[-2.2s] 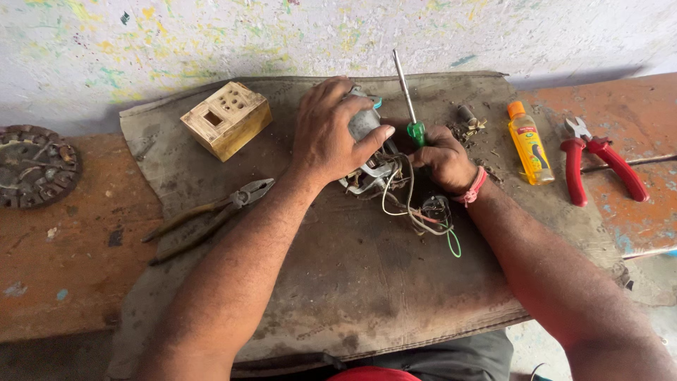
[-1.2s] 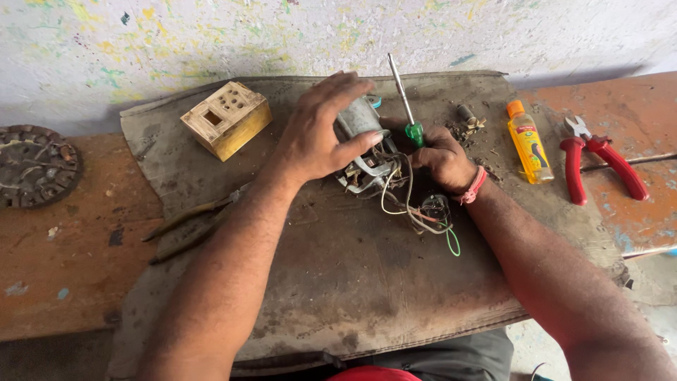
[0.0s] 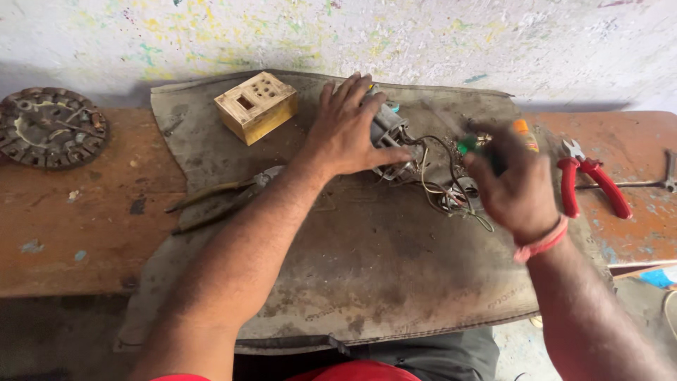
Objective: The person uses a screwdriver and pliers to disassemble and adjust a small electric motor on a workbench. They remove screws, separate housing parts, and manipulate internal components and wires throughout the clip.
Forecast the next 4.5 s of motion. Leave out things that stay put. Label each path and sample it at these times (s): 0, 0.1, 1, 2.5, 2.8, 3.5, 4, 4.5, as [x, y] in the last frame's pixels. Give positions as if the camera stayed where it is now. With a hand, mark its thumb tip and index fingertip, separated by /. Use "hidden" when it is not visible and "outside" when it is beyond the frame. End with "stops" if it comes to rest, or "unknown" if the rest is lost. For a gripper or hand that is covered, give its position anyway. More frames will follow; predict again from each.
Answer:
grey electric motor with wires: [383, 132] [384, 133] [365, 121] [365, 121] [365, 121] [389, 134] stops
green-handled screwdriver: [461, 143] [456, 159] [457, 163] [435, 167] [446, 156] [456, 171] [447, 175] [445, 173]
left hand: [404, 156]/[380, 95] [414, 160]/[380, 94] [430, 148]/[438, 112] [412, 155]/[432, 153] [404, 142]/[406, 134] [415, 165]/[389, 85] [421, 160]/[384, 97] [421, 159]/[391, 96]
right hand: [472, 154]/[481, 126] [464, 177]/[467, 150] [467, 188]/[472, 160] [444, 173]/[450, 154] [452, 170]/[461, 154] [466, 186]/[464, 172] [462, 197]/[449, 182] [446, 183]/[464, 182]

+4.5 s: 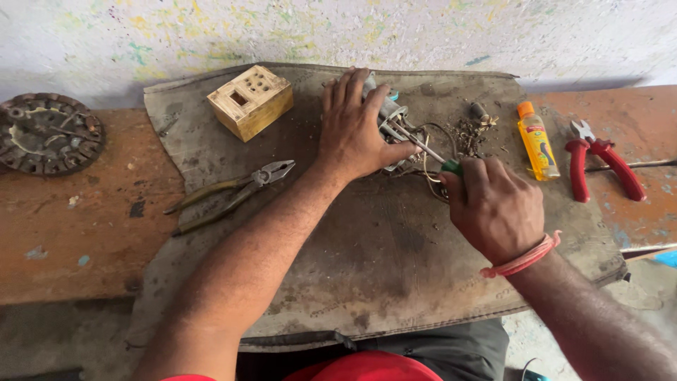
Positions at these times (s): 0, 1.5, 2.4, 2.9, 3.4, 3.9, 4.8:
grey electric motor with wires: [383, 120] [368, 128] [370, 127] [370, 129] [370, 121] stops
green-handled screwdriver: [443, 162] [449, 165] [474, 152] [478, 153] [475, 150] stops
left hand: [419, 148]/[385, 84] [328, 63]/[324, 63] [337, 70]/[324, 83] [329, 82]/[330, 74] [333, 80]/[337, 85] [328, 84]/[335, 88] [333, 74]/[323, 81]
right hand: [445, 172]/[464, 171] [469, 179]/[489, 178] [495, 165]/[492, 183] [499, 165]/[494, 183] [496, 164]/[491, 179] stops

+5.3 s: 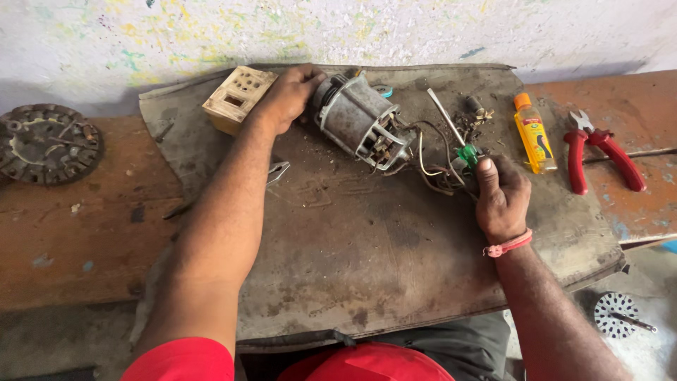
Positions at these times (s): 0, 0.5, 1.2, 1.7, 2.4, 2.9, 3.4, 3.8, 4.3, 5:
grey electric motor with wires: [361, 121] [360, 121] [359, 120] [350, 109] [349, 106] [349, 107] [349, 107] [348, 107] [350, 115] [350, 115]
green-handled screwdriver: [463, 146] [462, 146] [459, 173] stops
pliers with olive-yellow handles: [274, 174] [274, 174] [274, 174] [274, 174] [274, 174] [274, 174] [274, 174] [274, 174] [274, 174] [247, 169]
left hand: [325, 77]/[330, 86] [327, 73]/[325, 90] [324, 72]/[322, 87] [299, 87]/[299, 103] [295, 90]/[300, 101] [295, 91]/[296, 105] [297, 92]/[300, 104] [294, 94]/[293, 98] [284, 152]/[259, 135] [241, 181]/[235, 150]
right hand: [484, 160]/[477, 167] [481, 160]/[475, 170] [431, 165]/[462, 138] [372, 143]/[374, 71] [371, 116]/[372, 76] [373, 119]/[374, 77] [371, 118]/[375, 75] [370, 121]/[374, 75] [434, 68]/[431, 54] [414, 94]/[417, 79]

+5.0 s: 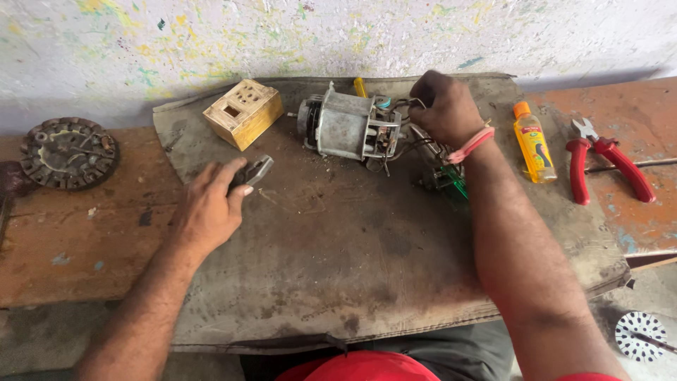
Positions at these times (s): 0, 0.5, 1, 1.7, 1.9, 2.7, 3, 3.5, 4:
pliers with olive-yellow handles: [245, 178] [246, 182] [243, 216] [403, 233] [457, 206] [430, 97] [420, 100] stops
left hand: [245, 189]/[241, 160] [254, 196]/[245, 160] [239, 208]/[238, 159] [404, 193]/[393, 166] [407, 167]/[414, 156] [378, 173]/[364, 103] [379, 173]/[365, 103] [388, 164]/[366, 98] [393, 106]/[359, 103]
right hand: [413, 107]/[416, 93] [399, 105]/[403, 96] [411, 169]/[415, 139] [374, 301]/[382, 278] [502, 205]/[496, 193] [454, 56]/[443, 26] [439, 60]/[425, 35] [426, 24]/[448, 11] [430, 38]/[430, 20]

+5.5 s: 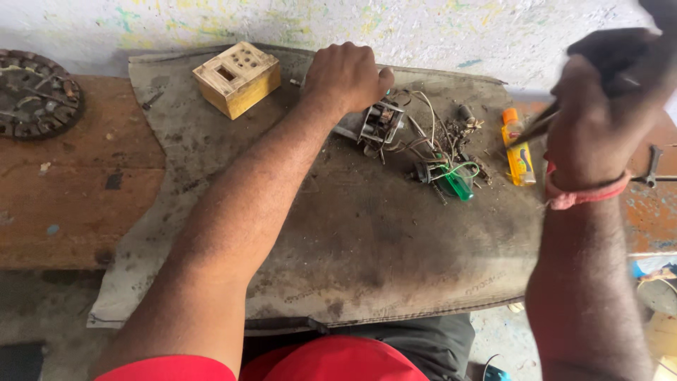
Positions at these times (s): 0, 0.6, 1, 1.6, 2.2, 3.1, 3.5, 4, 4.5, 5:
green-handled screwdriver: [449, 176] [449, 176] hidden hidden hidden [453, 168] [554, 96] [468, 135] [474, 145] [466, 150]
pliers with olive-yellow handles: [542, 125] [524, 125] [512, 126] stops
left hand: [388, 67]/[357, 83] [389, 71]/[359, 86] [370, 49]/[354, 20] [358, 85]/[342, 57] [359, 85]/[343, 57] [361, 81]/[344, 54] [359, 80]/[342, 55] [362, 87]/[346, 52] stops
right hand: [536, 76]/[580, 18] [462, 86]/[481, 69] [406, 138]/[408, 128] [408, 135]/[407, 125] [413, 135]/[418, 121] [460, 185]/[472, 157] [606, 133]/[604, 134] [510, 143]/[520, 141] [509, 165]/[520, 157] [501, 166]/[510, 160]

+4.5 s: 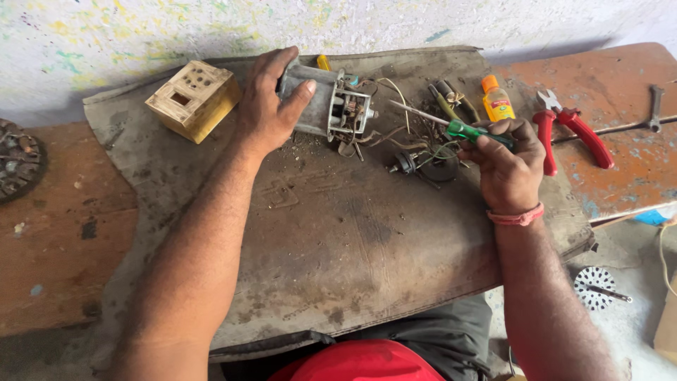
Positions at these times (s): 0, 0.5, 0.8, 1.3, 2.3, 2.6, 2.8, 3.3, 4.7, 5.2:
green-handled screwdriver: [449, 125] [441, 131] [440, 132] [441, 132] [439, 133] [431, 140] [444, 130] [440, 130] stops
right hand: [487, 141]/[497, 131] [478, 144]/[487, 135] [478, 144]/[487, 135] [477, 145]/[487, 135] [477, 143]/[485, 135] [475, 137]/[477, 135] [488, 130]/[487, 129] [486, 129]/[485, 128] [471, 133]/[479, 122] [477, 122]/[480, 118]

